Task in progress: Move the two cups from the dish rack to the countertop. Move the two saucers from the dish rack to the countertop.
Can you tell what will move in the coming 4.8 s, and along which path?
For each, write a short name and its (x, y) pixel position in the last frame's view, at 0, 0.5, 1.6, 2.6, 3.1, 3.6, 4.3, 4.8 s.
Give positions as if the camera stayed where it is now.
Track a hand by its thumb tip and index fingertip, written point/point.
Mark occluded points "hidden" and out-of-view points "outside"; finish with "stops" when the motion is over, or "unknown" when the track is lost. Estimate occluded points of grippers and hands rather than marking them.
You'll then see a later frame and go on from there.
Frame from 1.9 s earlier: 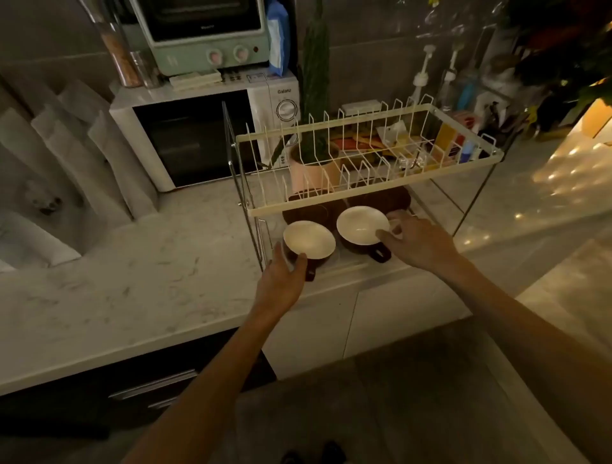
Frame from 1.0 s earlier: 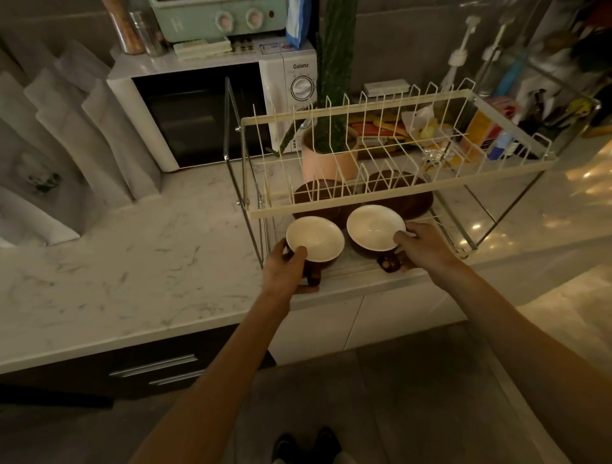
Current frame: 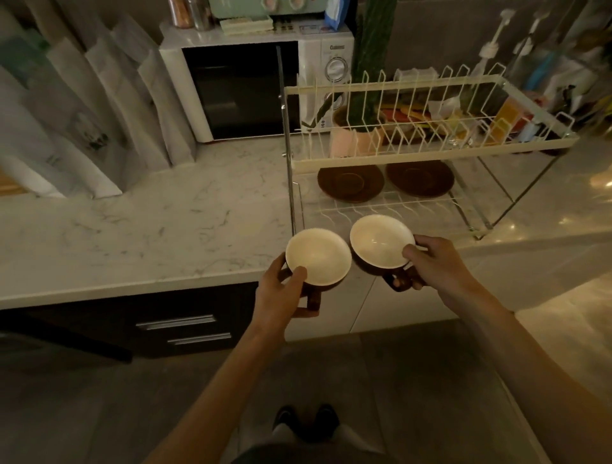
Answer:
brown cup with white inside: (318, 260) (236, 281) (70, 254) stops
brown cup with white inside: (382, 246) (302, 261) (140, 226) (126, 218) stops
left hand: (305, 268)/(291, 248) (221, 294)/(210, 278) (56, 264)/(48, 265) (55, 258)/(50, 258) (37, 247)/(24, 247) (160, 255)/(161, 233) (317, 276)/(315, 250) (346, 200)/(326, 184)
right hand: (407, 251)/(399, 239) (325, 262)/(318, 249) (156, 225)/(161, 222) (144, 217)/(149, 215) (135, 207)/(161, 208) (180, 225)/(182, 209) (334, 263)/(325, 239) (377, 187)/(380, 180)

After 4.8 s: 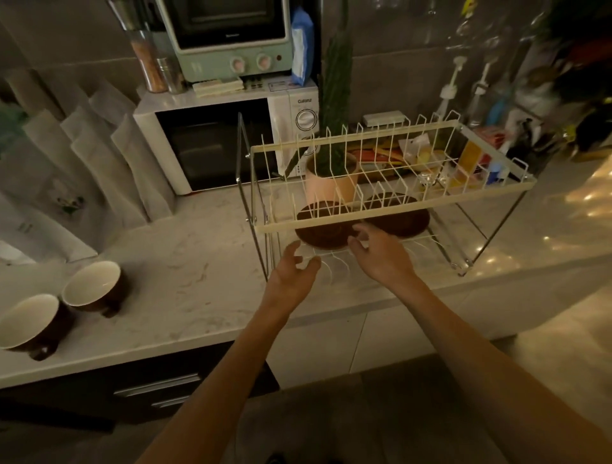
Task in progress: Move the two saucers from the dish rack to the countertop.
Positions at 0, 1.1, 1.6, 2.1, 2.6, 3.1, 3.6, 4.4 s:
brown saucer: (327, 224) (327, 227) (334, 232) (344, 262) (328, 312) (262, 345) (200, 325) (204, 252)
left hand: (318, 252)/(298, 236) (307, 241)/(308, 233) (311, 226)/(315, 221) (311, 271)/(315, 247) (296, 330)/(296, 302) (213, 352)/(218, 336) (142, 330)/(149, 319) (157, 252)/(170, 247)
right hand: (349, 236)/(353, 227) (350, 236)/(357, 227) (358, 221)/(355, 220) (377, 250)/(372, 250) (364, 295)/(358, 295) (293, 327)/(290, 326) (229, 309)/(229, 306) (223, 245)/(227, 243)

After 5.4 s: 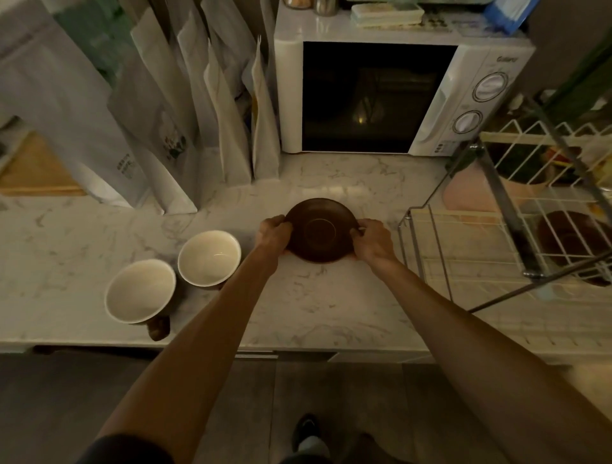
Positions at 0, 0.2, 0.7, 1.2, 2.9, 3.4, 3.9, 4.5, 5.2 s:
brown saucer: (577, 246) (577, 246) (577, 246) (577, 246) hidden hidden (576, 269) (562, 329) (470, 404)
left hand: (289, 228)/(297, 228) (289, 227)/(293, 225) (295, 236)/(288, 221) (335, 339)/(330, 300) unknown
right hand: (352, 229)/(351, 224) (352, 230)/(351, 226) (348, 240)/(361, 223) (359, 325)/(346, 288) unknown

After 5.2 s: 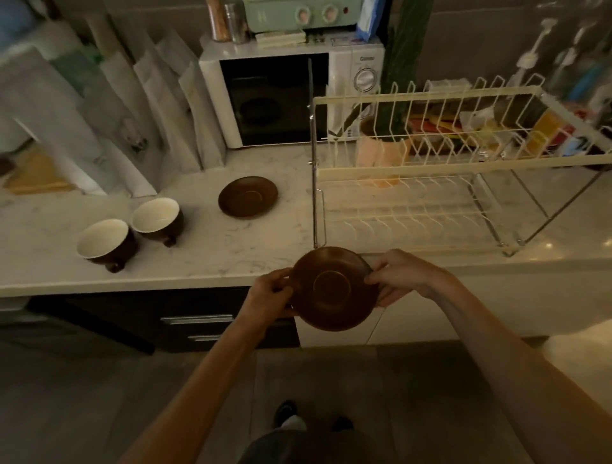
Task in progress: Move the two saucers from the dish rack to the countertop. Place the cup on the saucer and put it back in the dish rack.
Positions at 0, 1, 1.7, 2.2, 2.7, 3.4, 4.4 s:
brown cup with white inside: (159, 220) (159, 220) (159, 220) (159, 220) (159, 220) (159, 217) (224, 183)
brown saucer: (332, 288) (236, 254) (236, 247) stops
left hand: (296, 286)/(304, 269) (209, 254)/(217, 246) (212, 247)/(219, 242) (211, 242)/(218, 237) (152, 244)/(154, 242) (149, 225)/(148, 228) (203, 185)/(201, 181)
right hand: (366, 282)/(365, 285) (270, 244)/(269, 250) (269, 240)/(268, 241) (270, 236)/(275, 242) (201, 202)/(207, 201) (174, 203)/(177, 205) (244, 175)/(245, 179)

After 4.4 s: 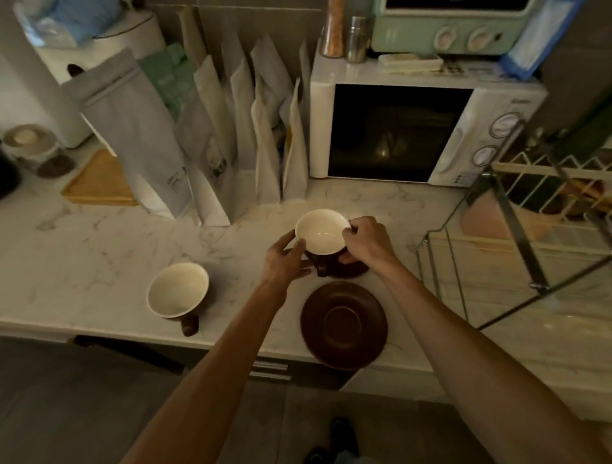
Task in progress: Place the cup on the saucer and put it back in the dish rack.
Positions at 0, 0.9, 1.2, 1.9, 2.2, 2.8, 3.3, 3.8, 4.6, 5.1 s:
brown cup with white inside: (180, 294) (180, 294) (180, 294) (180, 294) (180, 294) (180, 294) (179, 293) (195, 291) (320, 300) (346, 315)
brown cup with white inside: (323, 237) (343, 238) stops
left hand: (302, 239)/(295, 229) (325, 241)/(318, 230) (326, 241)/(319, 232) (308, 239)/(302, 231) (270, 243)/(264, 227) (141, 306)/(124, 291) (150, 295)/(147, 289) (165, 289)/(163, 281) (290, 292)/(290, 279) (318, 308)/(318, 294)
right hand: (349, 230)/(345, 232) (367, 235)/(362, 241) (367, 235)/(362, 241) (354, 225)/(368, 217) (305, 227)/(311, 215) (197, 277)/(196, 265) (197, 273)/(197, 258) (216, 273)/(215, 257) (344, 290)/(341, 269) (371, 308)/(366, 290)

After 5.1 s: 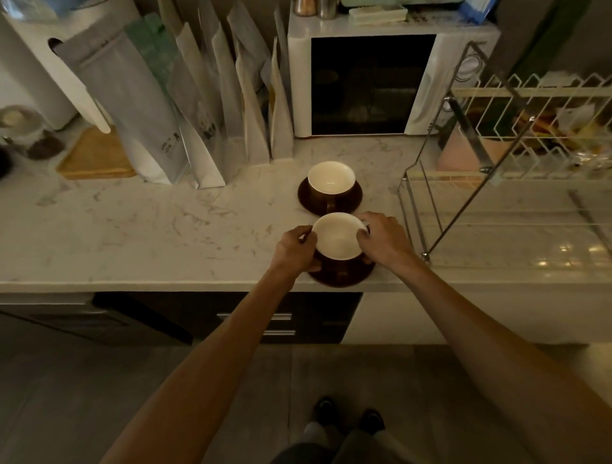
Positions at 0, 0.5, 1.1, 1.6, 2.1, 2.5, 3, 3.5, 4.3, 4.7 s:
brown cup with white inside: (339, 240) (338, 245) (338, 245) (337, 248) (350, 274) (415, 307) (542, 301) (601, 246) (593, 202) (593, 200)
brown saucer: (341, 265) (341, 265) (341, 265) (339, 263) (350, 290) (413, 323) (534, 320) (594, 265) (592, 221) (592, 218)
left hand: (315, 234)/(314, 227) (315, 239)/(312, 231) (311, 240)/(304, 237) (316, 246)/(315, 239) (327, 272)/(324, 261) (393, 309)/(385, 293) (519, 300)/(510, 283) (582, 239)/(580, 227) (584, 192)/(566, 192) (575, 196)/(565, 192)
right hand: (361, 230)/(355, 218) (358, 235)/(354, 221) (361, 230)/(369, 227) (362, 236)/(360, 231) (377, 263)/(373, 254) (448, 295)/(438, 284) (579, 287)/(569, 275) outside outside outside/(608, 202)

